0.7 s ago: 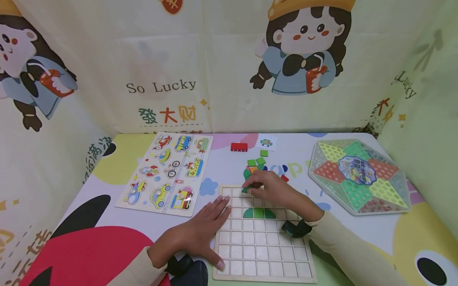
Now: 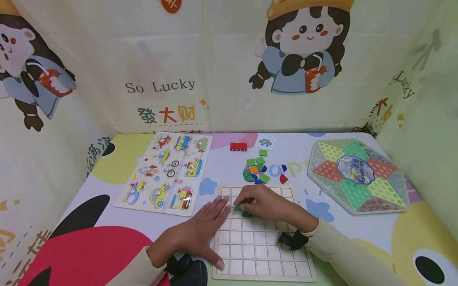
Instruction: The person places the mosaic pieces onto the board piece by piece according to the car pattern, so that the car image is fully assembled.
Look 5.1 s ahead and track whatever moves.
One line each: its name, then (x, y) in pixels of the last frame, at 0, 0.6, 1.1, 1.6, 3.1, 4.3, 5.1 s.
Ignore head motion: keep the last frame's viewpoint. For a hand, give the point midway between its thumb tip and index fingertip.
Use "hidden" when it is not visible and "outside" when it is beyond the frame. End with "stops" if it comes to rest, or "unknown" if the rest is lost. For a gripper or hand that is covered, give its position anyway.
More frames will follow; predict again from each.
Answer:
dark green quarter-circle tile: (237, 208) (234, 222) stops
right hand: (237, 209) (234, 224) (235, 224) (236, 226) (258, 186) (263, 179) (264, 177)

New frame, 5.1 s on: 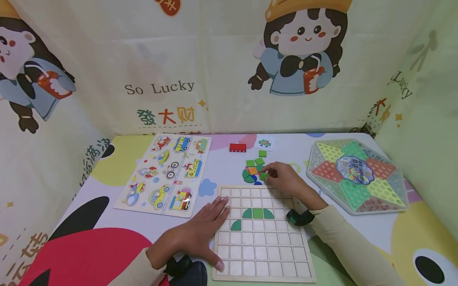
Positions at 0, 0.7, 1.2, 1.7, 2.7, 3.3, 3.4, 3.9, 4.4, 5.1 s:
light green square tile: (263, 176) (260, 181) (255, 192) (251, 205) (246, 221) stops
right hand: (264, 177) (260, 181) (255, 193) (250, 206) (245, 222) (245, 226) (246, 226) (245, 226) (246, 218) (257, 184)

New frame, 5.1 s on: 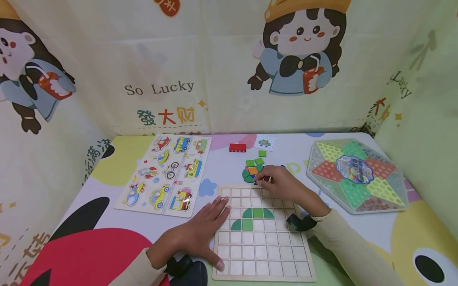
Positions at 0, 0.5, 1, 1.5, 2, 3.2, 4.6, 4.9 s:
orange square tile: (253, 171) (253, 171) (251, 171) (251, 171) (252, 170) (250, 171) (258, 175) (257, 182)
right hand: (257, 184) (262, 169) (253, 168) (251, 169) (253, 170) (249, 172) (258, 174) (256, 181)

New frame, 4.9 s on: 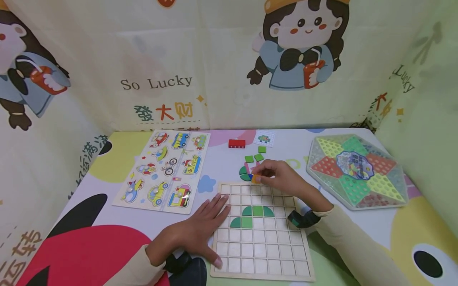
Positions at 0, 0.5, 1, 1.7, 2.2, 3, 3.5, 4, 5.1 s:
orange square tile: (256, 179) (255, 196) (255, 213) (258, 221) stops
right hand: (255, 178) (253, 196) (252, 212) (255, 223) (255, 222) (256, 221) (268, 203) (283, 185) (282, 177)

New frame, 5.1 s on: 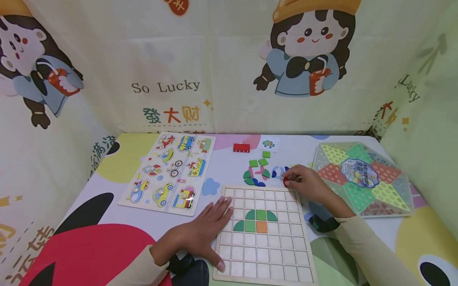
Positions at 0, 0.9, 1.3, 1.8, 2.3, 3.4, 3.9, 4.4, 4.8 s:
red quarter-circle tile: (286, 181) (286, 180) (287, 177) (289, 178) (289, 179) (281, 194) (277, 204) (274, 213) (272, 222)
right hand: (286, 181) (285, 181) (286, 179) (287, 181) (288, 182) (281, 195) (276, 205) (274, 214) (272, 224)

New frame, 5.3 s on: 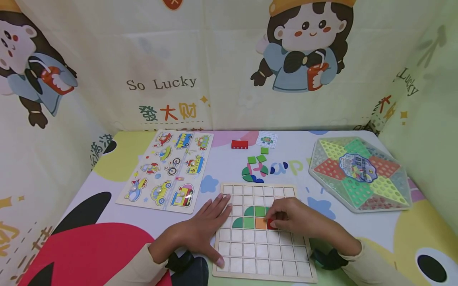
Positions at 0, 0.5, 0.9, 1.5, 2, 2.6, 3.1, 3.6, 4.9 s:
right hand: (268, 227) (270, 226) (269, 223) (272, 211) (277, 196) (283, 180) (277, 174) (268, 166) (261, 171)

